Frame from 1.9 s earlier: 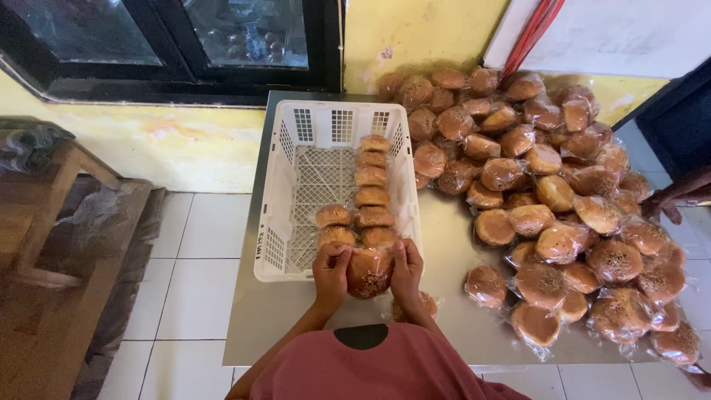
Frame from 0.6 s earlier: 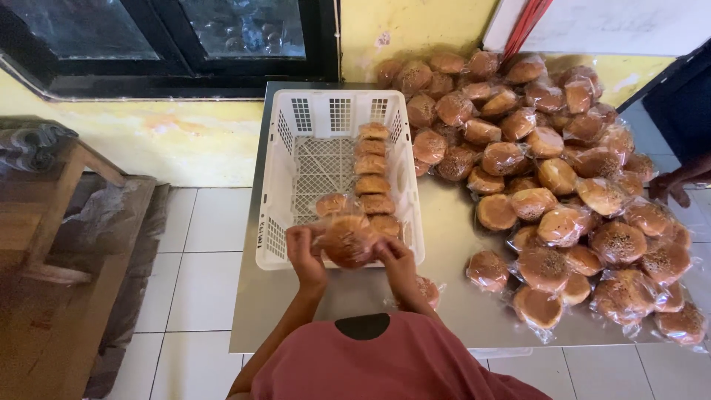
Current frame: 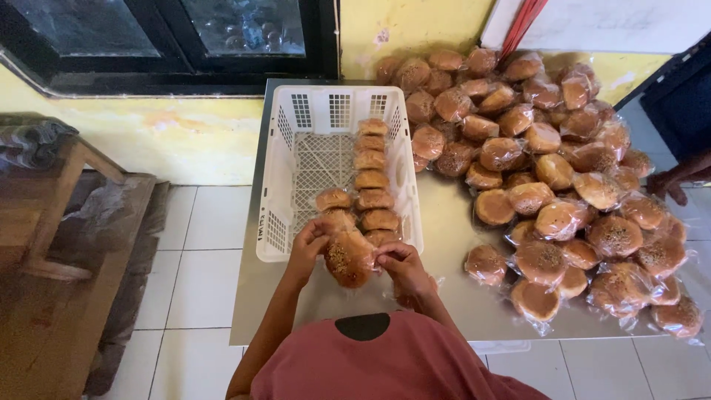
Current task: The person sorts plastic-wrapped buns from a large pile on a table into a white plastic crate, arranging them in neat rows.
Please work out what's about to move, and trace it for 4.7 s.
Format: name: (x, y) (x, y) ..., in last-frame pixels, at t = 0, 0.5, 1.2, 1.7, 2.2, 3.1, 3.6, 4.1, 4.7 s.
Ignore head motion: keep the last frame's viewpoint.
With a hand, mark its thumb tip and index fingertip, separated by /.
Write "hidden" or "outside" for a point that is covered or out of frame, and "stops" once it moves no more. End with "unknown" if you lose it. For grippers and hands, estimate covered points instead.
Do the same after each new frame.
plastic-wrapped sesame bun: (350, 259) (352, 247) (347, 223) (350, 223) (366, 251) (347, 260) (342, 263) (323, 262) (311, 267)
left hand: (327, 234)/(331, 222) (329, 227)/(335, 228) (310, 217)/(321, 217) (310, 224)/(321, 224) (346, 231)/(352, 237) (320, 228)/(329, 234) (311, 235)/(323, 241) (285, 240)/(300, 242) (276, 247)/(288, 248)
right hand: (380, 258)/(377, 253) (391, 232)/(386, 233) (376, 244)/(377, 242) (389, 234)/(387, 233) (394, 223)/(389, 225) (383, 241)/(381, 240) (366, 250)/(365, 255) (358, 260)/(366, 239) (338, 291)/(335, 284)

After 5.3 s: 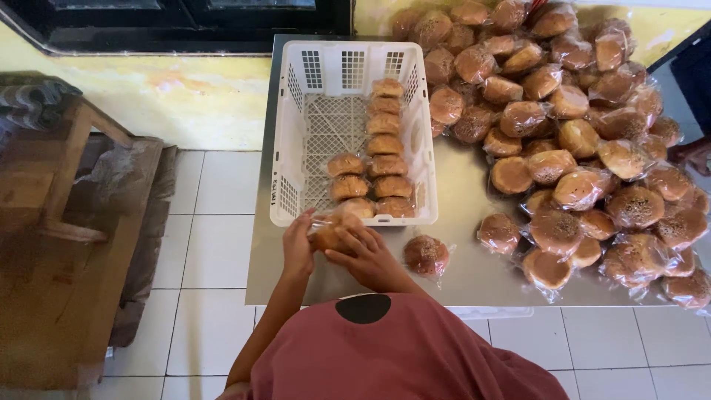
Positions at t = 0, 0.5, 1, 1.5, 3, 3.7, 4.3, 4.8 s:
plastic-wrapped sesame bun: (331, 237) (356, 218) (332, 161) (323, 135) (324, 138) (333, 138) (343, 149) (343, 149)
left hand: (304, 216)/(313, 210) (350, 225)/(336, 186) (329, 165)/(318, 157) (314, 137)/(305, 137) (329, 168)/(324, 160) (323, 149)/(310, 133) (320, 142)/(302, 127) (363, 183)/(364, 172)
right hand: (345, 260)/(329, 253) (361, 247)/(363, 223) (349, 173)/(346, 143) (334, 150)/(328, 118) (341, 134)/(339, 131) (344, 138)/(346, 134) (440, 104)/(440, 96) (430, 271)/(441, 224)

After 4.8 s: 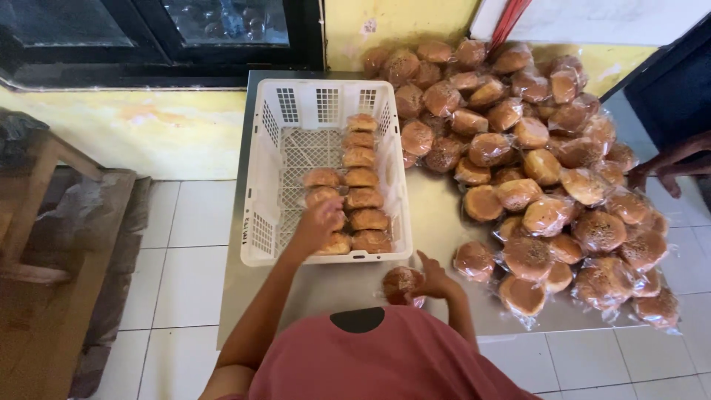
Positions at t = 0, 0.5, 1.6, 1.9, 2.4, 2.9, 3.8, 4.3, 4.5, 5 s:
plastic-wrapped dark sesame bun: (403, 286) (416, 284) (349, 233) (324, 230) (311, 238) (328, 262) (337, 267) (334, 272) (327, 264) (321, 255)
left hand: (340, 214)/(341, 203) (361, 233)/(365, 224) (314, 220)/(321, 208) (287, 221)/(298, 224) (262, 228)/(279, 225) (294, 244)/(305, 246) (304, 245)/(313, 250) (303, 247)/(312, 250) (291, 241)/(302, 247) (276, 238)/(285, 235)
right hand: (409, 298)/(419, 250) (414, 301)/(426, 267) (358, 257)/(375, 220) (363, 244)/(362, 235) (354, 252)/(356, 247) (360, 247)/(357, 242) (374, 249)/(379, 250) (380, 263)/(383, 264) (364, 266)/(367, 240) (333, 284)/(333, 259)

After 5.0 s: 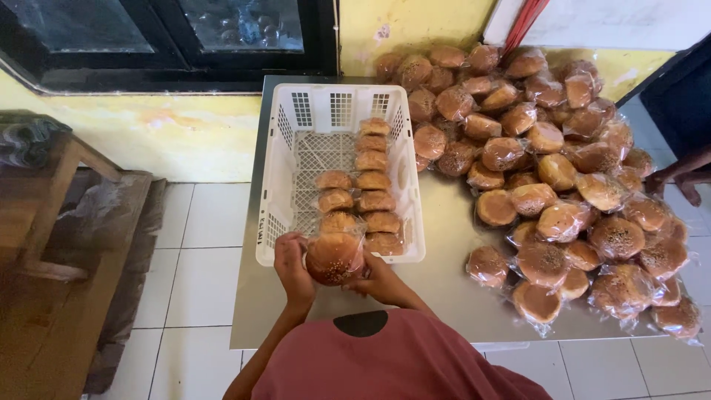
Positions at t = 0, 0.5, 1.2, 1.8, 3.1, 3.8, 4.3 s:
plastic-wrapped dark sesame bun: (334, 257) (350, 237) (361, 264) (359, 269) (326, 266) (295, 214) (322, 162)
left hand: (290, 240)/(300, 237) (309, 241)/(310, 240) (331, 244)/(346, 239) (317, 246)/(334, 252) (285, 250)/(298, 250) (274, 218)/(263, 209) (308, 143)/(290, 142)
right hand: (345, 287)/(345, 261) (388, 233)/(374, 234) (397, 240)/(382, 247) (399, 240)/(387, 248) (350, 284)/(353, 263) (379, 237)/(380, 224) (330, 185)/(329, 147)

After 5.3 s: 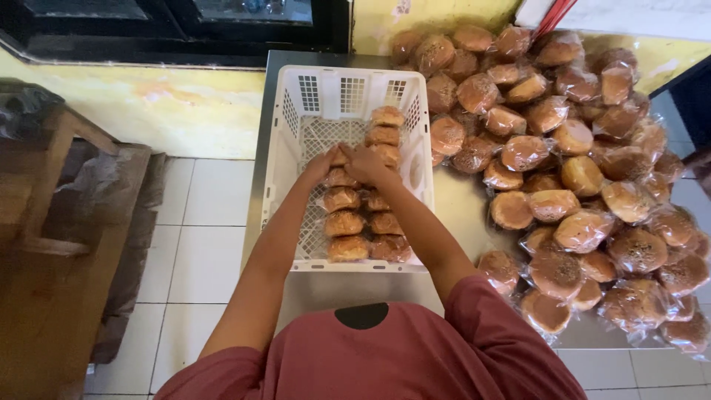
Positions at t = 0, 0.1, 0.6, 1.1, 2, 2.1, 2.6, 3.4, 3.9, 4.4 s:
plastic-wrapped golden sesame bun: (511, 210) (511, 210) (511, 210) (511, 210) (507, 205) (504, 207) (449, 198) (348, 238) (335, 243) (361, 268)
left hand: (338, 146)/(335, 163) (339, 144)/(339, 159) (332, 140)/(303, 142) (336, 195)/(331, 191) (376, 259)/(377, 251) (376, 258)/(377, 251) (390, 253)/(387, 239) (318, 243)/(322, 227) (289, 231)/(299, 235) (334, 249)/(340, 253)
right hand: (348, 162)/(342, 141) (345, 161)/(341, 140) (368, 149)/(362, 137) (503, 204)/(530, 200) (484, 213)/(529, 203) (487, 211)/(528, 205) (478, 228)/(464, 213) (387, 260)/(386, 261) (379, 271)/(375, 280) (396, 259)/(392, 258)

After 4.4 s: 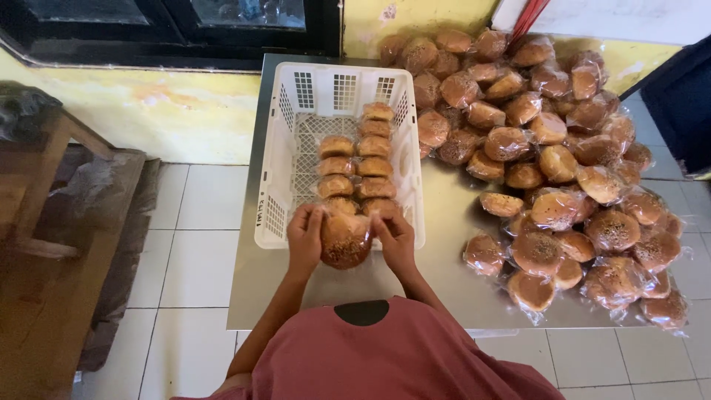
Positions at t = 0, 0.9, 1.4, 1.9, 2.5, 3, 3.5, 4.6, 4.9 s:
plastic-wrapped golden sesame bun: (345, 239) (342, 232) (329, 224) (374, 184) (383, 171) (396, 198) (379, 203) (326, 104) (333, 113)
left hand: (317, 210)/(324, 214) (296, 206)/(304, 213) (280, 212)/(294, 209) (341, 221)/(345, 212) (348, 203)/(352, 206) (367, 235)/(358, 237) (379, 236)/(361, 189) (326, 102)/(314, 87) (325, 113)/(318, 106)
right hand: (376, 220)/(372, 220) (386, 198)/(377, 212) (362, 217)/(359, 222) (416, 192)/(408, 195) (421, 183)/(428, 183) (436, 195)/(442, 195) (404, 200)/(407, 198) (336, 112)/(329, 92) (345, 117)/(336, 101)

